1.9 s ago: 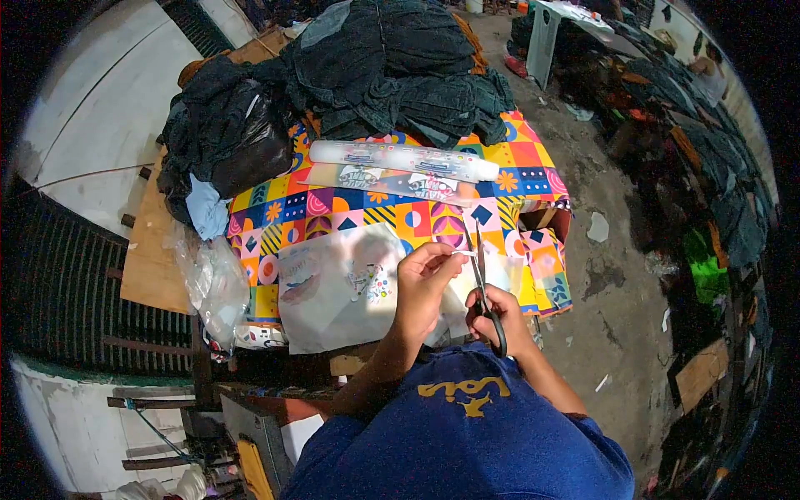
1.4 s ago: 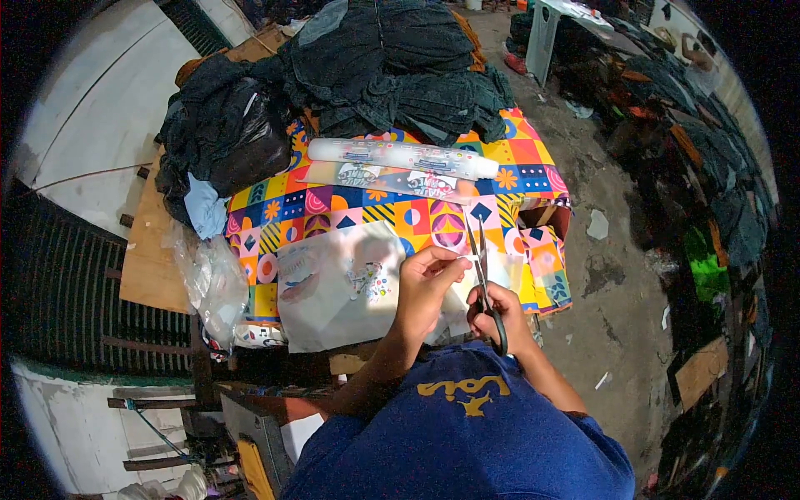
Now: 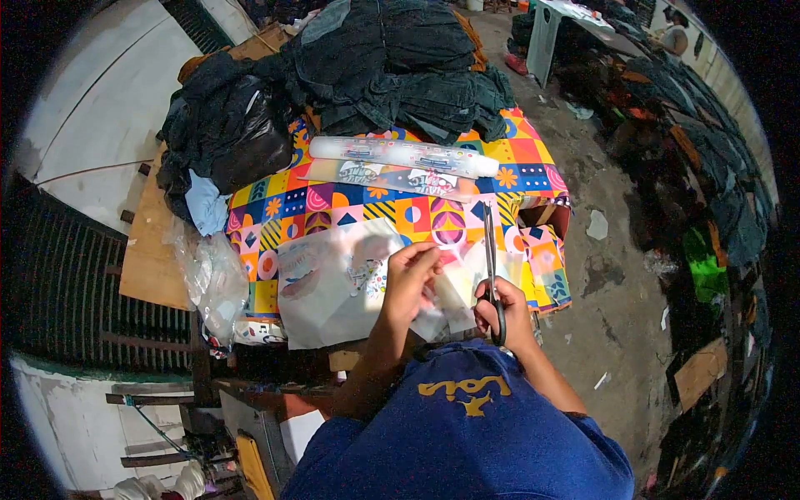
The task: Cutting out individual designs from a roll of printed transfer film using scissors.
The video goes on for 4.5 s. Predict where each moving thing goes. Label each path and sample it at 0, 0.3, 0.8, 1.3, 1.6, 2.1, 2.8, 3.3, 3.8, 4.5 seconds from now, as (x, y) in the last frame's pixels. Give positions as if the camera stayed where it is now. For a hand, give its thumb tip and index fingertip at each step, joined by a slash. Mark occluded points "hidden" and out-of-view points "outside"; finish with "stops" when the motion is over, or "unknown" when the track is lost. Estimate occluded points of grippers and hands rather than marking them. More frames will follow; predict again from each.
black-handled scissors: (491, 275) (493, 287) (495, 313) (517, 332) (532, 337) (520, 319) (498, 283) (493, 273) (487, 273) (477, 285)
translucent printed film strip: hidden hidden hidden hidden hidden (433, 274) (424, 266) (424, 263) (418, 287) (440, 247)
left hand: (435, 253)/(439, 249) (392, 286)/(393, 286) (364, 287)/(363, 288) (427, 286)/(424, 273) (441, 285)/(439, 273) (429, 266)/(427, 265) (421, 277)/(417, 253) (418, 262)/(408, 238) (397, 290)/(393, 286) (434, 249)/(432, 241)
right hand: (473, 304)/(479, 297) (474, 316)/(480, 310) (475, 343)/(481, 335) (495, 355)/(501, 350) (508, 359)/(513, 354) (497, 343)/(503, 340) (477, 309)/(483, 303) (475, 298)/(480, 294) (470, 299)/(475, 295) (464, 315)/(467, 303)

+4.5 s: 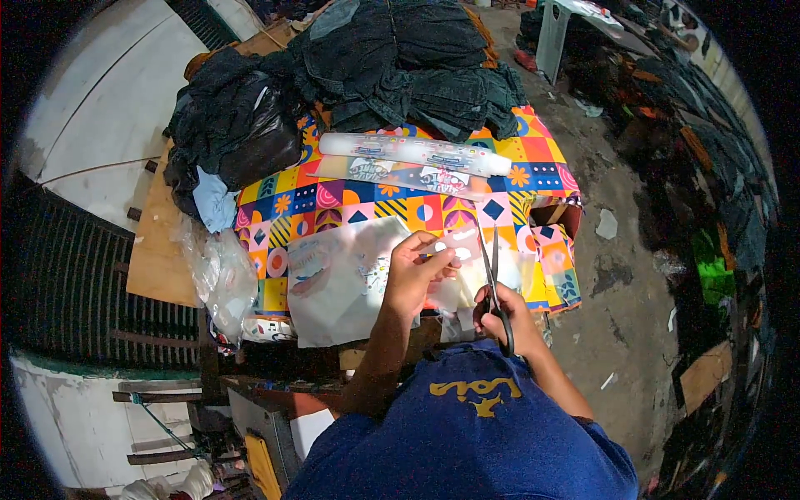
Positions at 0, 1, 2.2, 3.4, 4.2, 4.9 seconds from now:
translucent printed film strip: (455, 249) (457, 246) (451, 245) (467, 241) (470, 233) (478, 252)
left hand: (449, 251)/(447, 243) (461, 257)/(460, 254) (459, 255)/(454, 243) (479, 258)/(476, 255) (471, 239)/(470, 233) (482, 270)/(479, 263)
right hand: (478, 318)/(480, 306) (473, 322)/(477, 306) (468, 315)/(478, 308) (482, 315)/(501, 311) (481, 304)/(492, 299) (482, 306)/(490, 298)

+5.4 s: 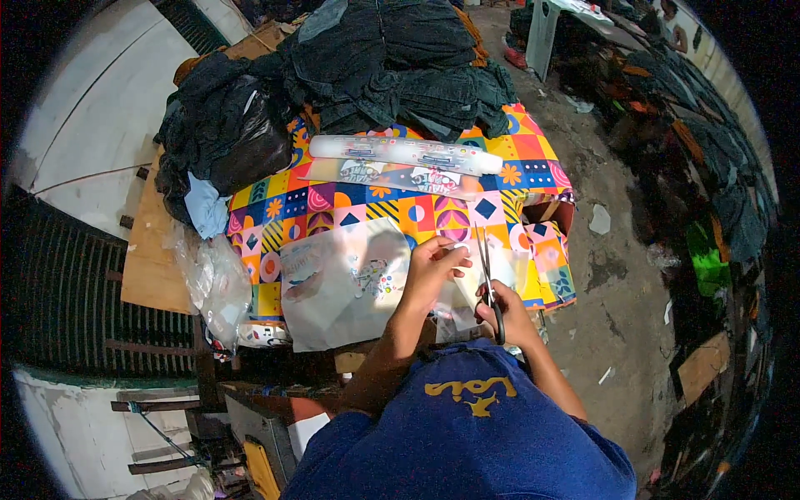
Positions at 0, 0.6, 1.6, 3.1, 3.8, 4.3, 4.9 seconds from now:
translucent printed film strip: (461, 247) (469, 257) (474, 261) stops
left hand: (463, 250)/(463, 247) (475, 263)/(472, 259) (469, 268)/(472, 264) (476, 267)/(474, 263) (477, 271)/(475, 266) stops

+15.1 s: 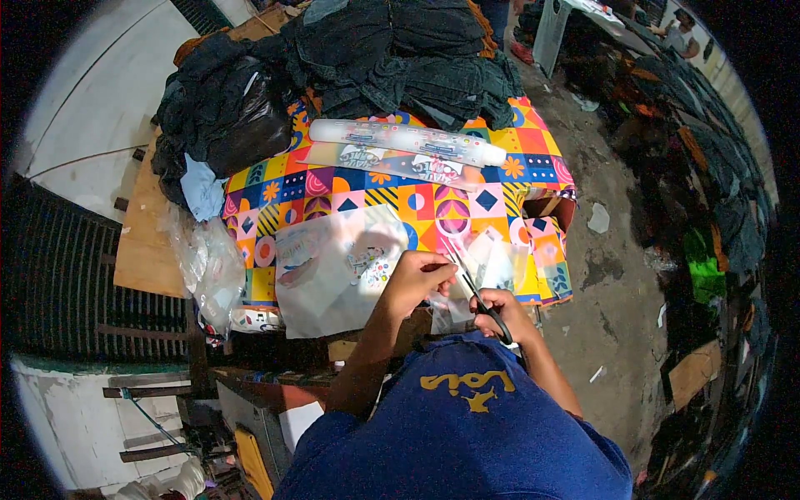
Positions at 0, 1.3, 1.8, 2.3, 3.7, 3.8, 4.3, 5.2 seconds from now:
black-handled scissors: (474, 290) (474, 291) (475, 291) (476, 289) (495, 299) (501, 303) (513, 314) (496, 303)
translucent printed film strip: (456, 264) (459, 268) (461, 271) (466, 273) (361, 261) (370, 260) hidden hidden
translucent printed film strip: hidden hidden hidden hidden hidden hidden (417, 272) (469, 245)
left hand: (453, 269)/(456, 272) (456, 272)/(458, 276) (458, 273)/(461, 278) (460, 273)/(463, 278) (362, 262)/(362, 261) (370, 264)/(368, 263) (410, 276)/(407, 269) (456, 253)/(460, 250)
right hand: (470, 322)/(474, 311) (472, 322)/(474, 311) (472, 320)/(474, 310) (473, 317)/(474, 309) (488, 319)/(489, 320) (491, 322)/(493, 324) (502, 334)/(503, 336) (487, 330)/(487, 322)

